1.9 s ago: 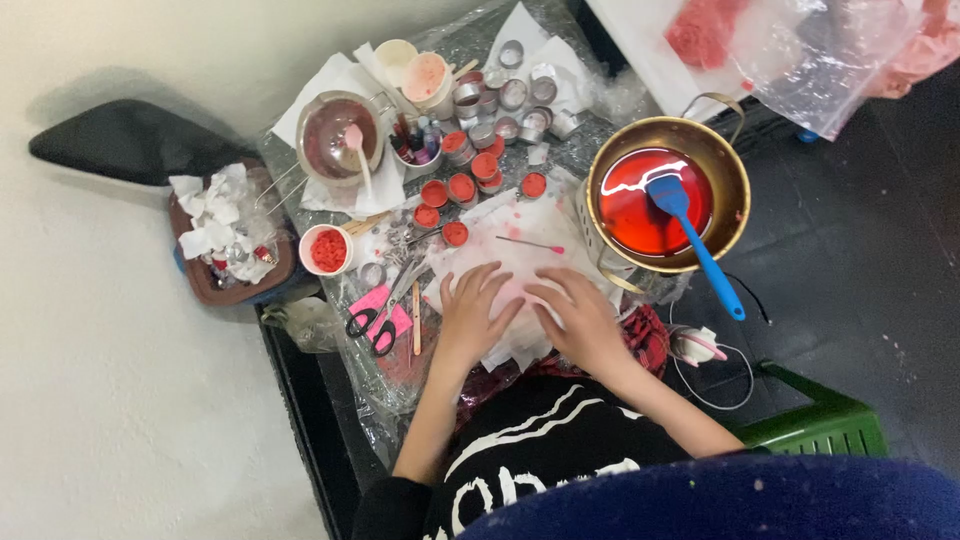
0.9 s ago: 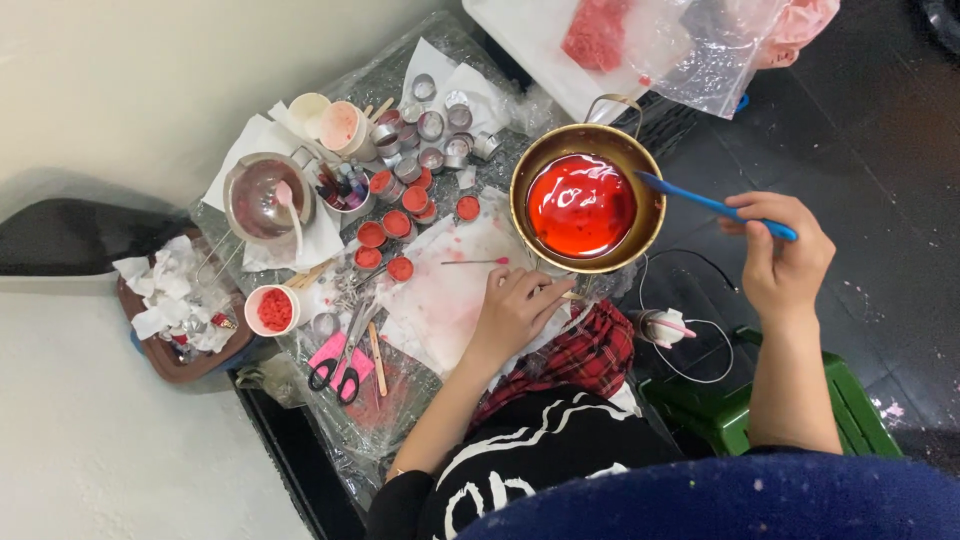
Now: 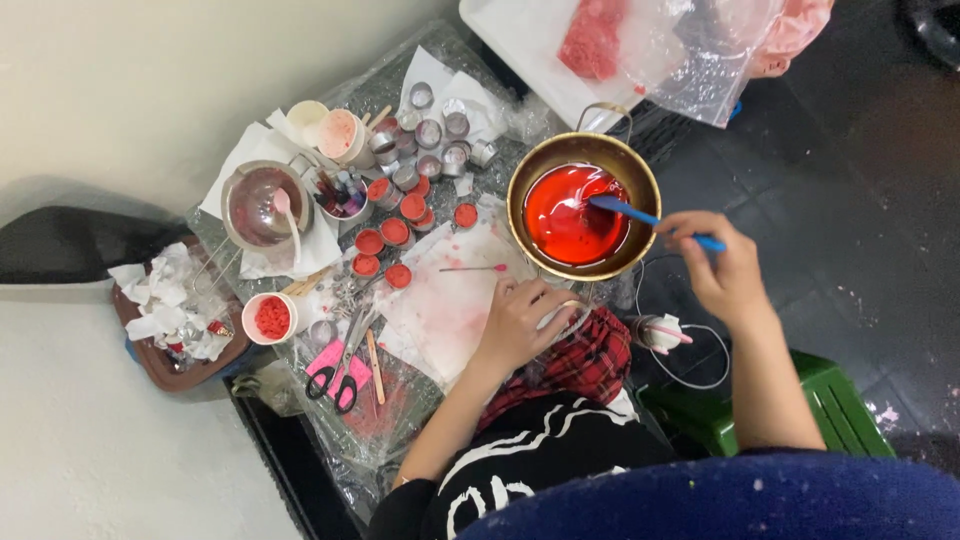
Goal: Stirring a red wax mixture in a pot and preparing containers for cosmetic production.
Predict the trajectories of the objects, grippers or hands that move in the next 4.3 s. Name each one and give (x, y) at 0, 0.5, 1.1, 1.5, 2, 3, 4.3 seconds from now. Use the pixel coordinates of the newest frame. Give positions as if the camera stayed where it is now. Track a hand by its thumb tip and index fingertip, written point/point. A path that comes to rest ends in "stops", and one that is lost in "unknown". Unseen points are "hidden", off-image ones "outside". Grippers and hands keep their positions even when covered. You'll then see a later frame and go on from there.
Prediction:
blue silicone spatula: (653, 220) (635, 186) (638, 187) (653, 182) (609, 181) (655, 250) (674, 231)
right hand: (680, 238)/(681, 230) (665, 201)/(671, 190) (664, 196)/(672, 191) (673, 188)/(677, 186) (622, 180)/(630, 175) (683, 237)/(681, 259) (730, 218)/(706, 247)

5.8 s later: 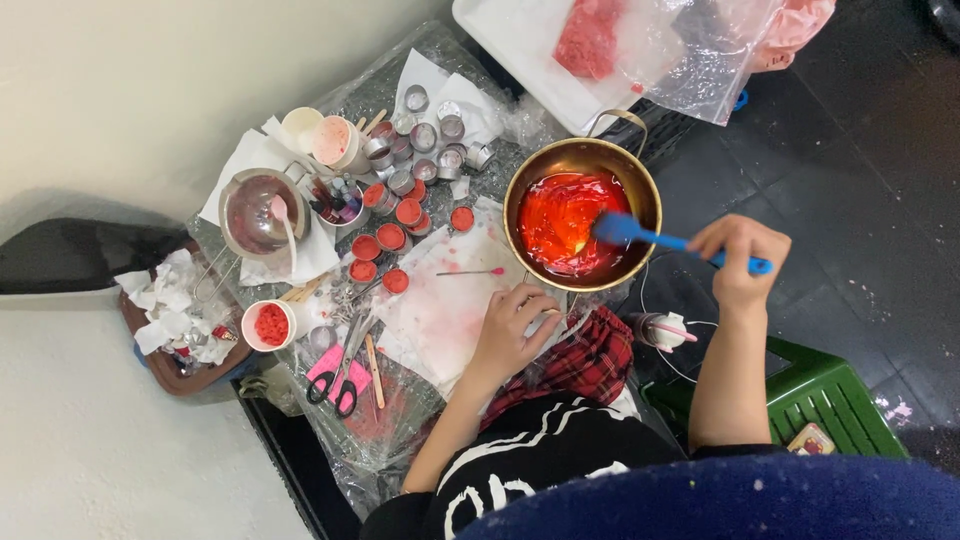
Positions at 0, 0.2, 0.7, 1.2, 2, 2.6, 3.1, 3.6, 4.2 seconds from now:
blue silicone spatula: (677, 243) (640, 257) (720, 251) (694, 255) (602, 245) (610, 228) (612, 224) (602, 214) (623, 222)
right hand: (734, 225)/(707, 256) (670, 237)/(665, 257) (818, 257)/(757, 269) (778, 253)/(730, 268) (626, 253)/(626, 256) (646, 223)/(637, 236) (651, 217)/(637, 231) (639, 207)/(629, 219) (680, 216)/(661, 235)

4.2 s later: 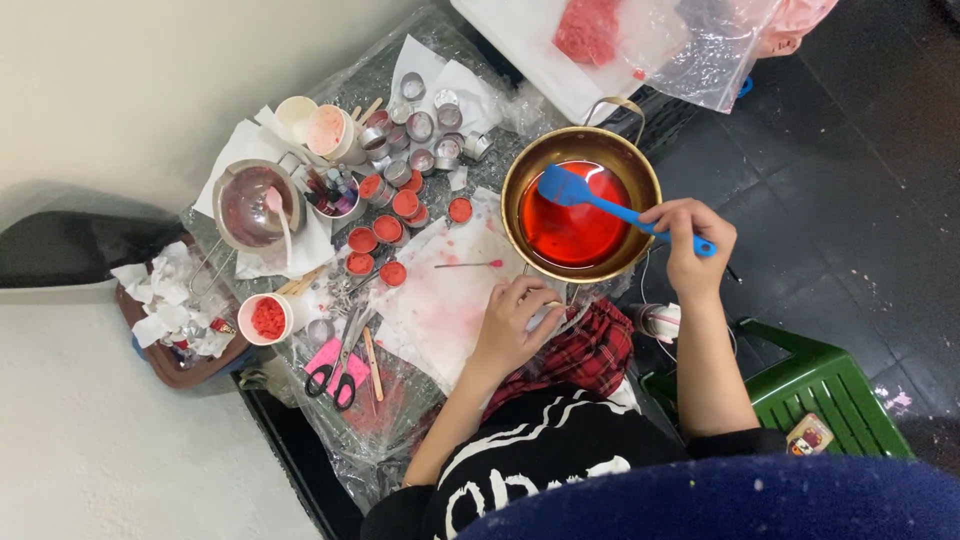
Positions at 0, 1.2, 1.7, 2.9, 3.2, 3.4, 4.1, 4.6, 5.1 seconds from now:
blue silicone spatula: (622, 213) (693, 230) (668, 251) (646, 242) (683, 248) (675, 253) (626, 249) (612, 229) (599, 226)
right hand: (680, 206)/(662, 226) (816, 235)/(750, 242) (752, 245)/(711, 258) (721, 237)/(687, 249) (777, 237)/(729, 250) (760, 242)/(719, 256) (686, 231)/(664, 252) (667, 205)/(650, 229) (658, 206)/(642, 227)

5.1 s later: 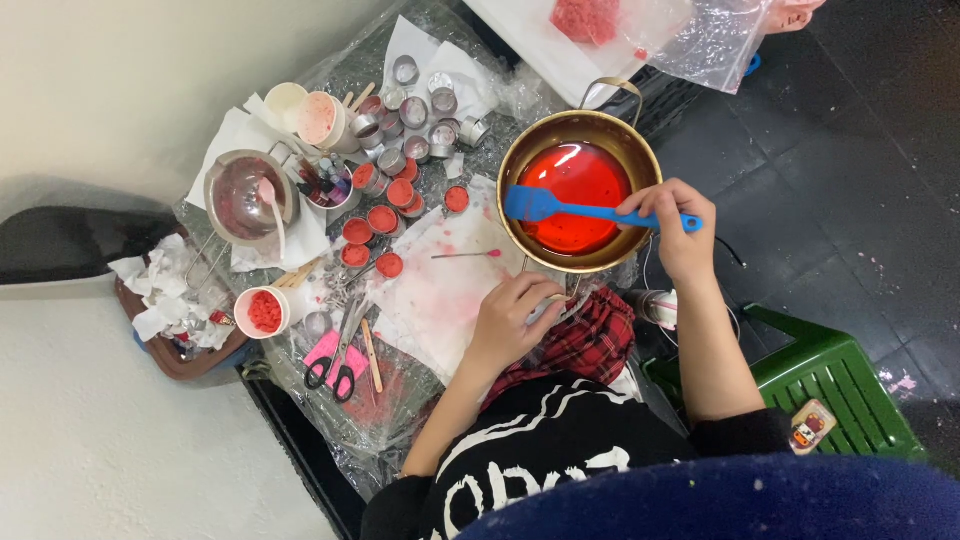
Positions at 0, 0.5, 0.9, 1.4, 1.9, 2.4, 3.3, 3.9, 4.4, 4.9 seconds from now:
blue silicone spatula: (600, 213) (639, 209) (673, 223) (636, 222) (602, 231) (597, 223) (616, 215) (586, 247) (565, 265) (581, 250)
right hand: (661, 191)/(645, 213) (718, 195)/(694, 215) (745, 215)/(717, 233) (687, 214)/(671, 231) (648, 227)/(640, 243) (661, 217)/(641, 232) (704, 210)/(674, 226) (631, 256)/(622, 267) (586, 290)/(588, 292) (627, 266)/(614, 280)

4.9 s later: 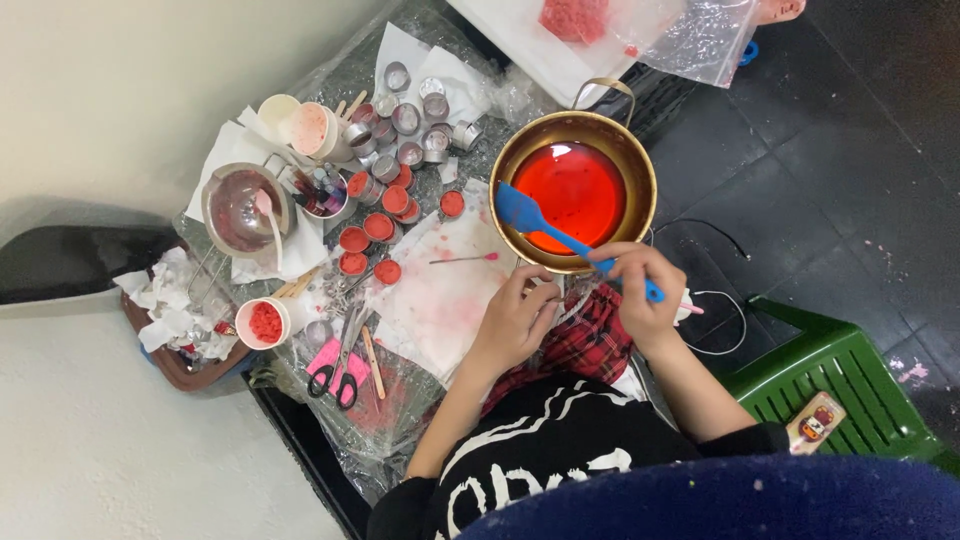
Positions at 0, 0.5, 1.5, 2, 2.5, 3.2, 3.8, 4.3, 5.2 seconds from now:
blue silicone spatula: (576, 247) (614, 227) (639, 209) (636, 205) (654, 220) (647, 234) (647, 241) (655, 241) (697, 239)
small metal tweezers: hidden hidden hidden hidden (434, 282) (513, 243) (517, 239) (517, 245) (501, 247)
left hand: (555, 306)/(556, 295) (554, 303)/(553, 290) (358, 348)/(347, 344) (373, 352)/(359, 350) (436, 291)/(429, 275) (520, 253)/(523, 229) (516, 255)/(529, 228) (503, 255)/(524, 238) (498, 262)/(493, 247)
right hand: (622, 262)/(610, 277) (708, 234)/(677, 248) (740, 216)/(702, 231) (740, 215)/(699, 229) (774, 226)/(728, 242) (772, 218)/(728, 239) (769, 214)/(725, 234) (775, 216)/(729, 234) (812, 237)/(766, 244)

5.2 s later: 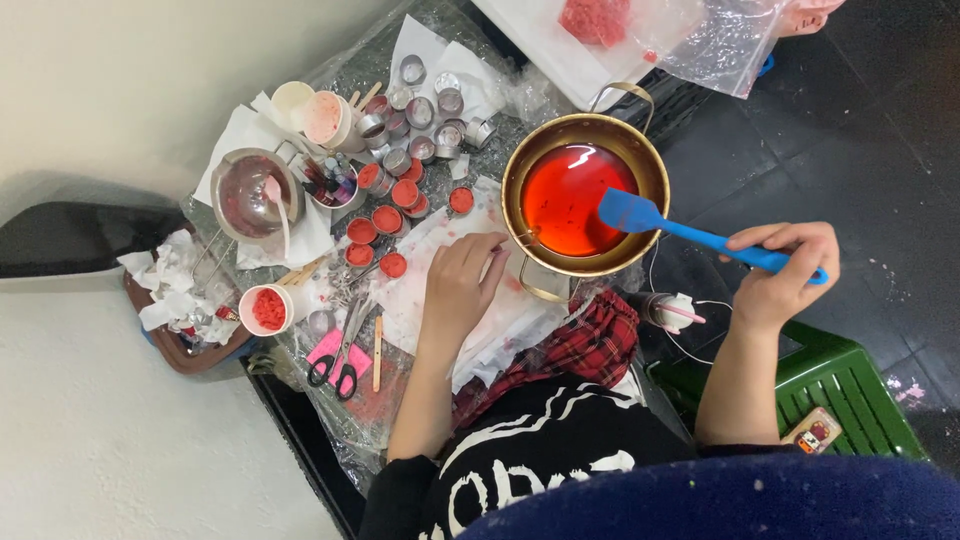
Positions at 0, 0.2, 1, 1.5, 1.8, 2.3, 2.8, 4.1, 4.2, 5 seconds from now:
blue silicone spatula: (708, 240) (714, 233) (685, 200) (633, 183) (616, 183) (622, 179) (684, 219) (611, 229) (610, 229) (659, 218)
small metal tweezers: (511, 240) (502, 257) (481, 255) (469, 259) (468, 260) (470, 260) (475, 262) (474, 267) (474, 266) (492, 242)
left hand: (508, 255)/(503, 239) (511, 265)/(505, 250) (481, 267)/(476, 252) (472, 267)/(468, 254) (468, 269)/(464, 254) (470, 270)/(465, 255) (477, 271)/(473, 257) (475, 276)/(469, 262) (475, 276)/(469, 262) (494, 245)/(491, 229)
right hand: (824, 242)/(777, 247) (817, 227)/(771, 236) (773, 181)/(739, 196) (694, 170)/(681, 186) (669, 173)/(658, 185) (684, 170)/(667, 182) (773, 208)/(738, 214) (688, 213)/(662, 220) (691, 210)/(664, 218) (784, 205)/(733, 216)

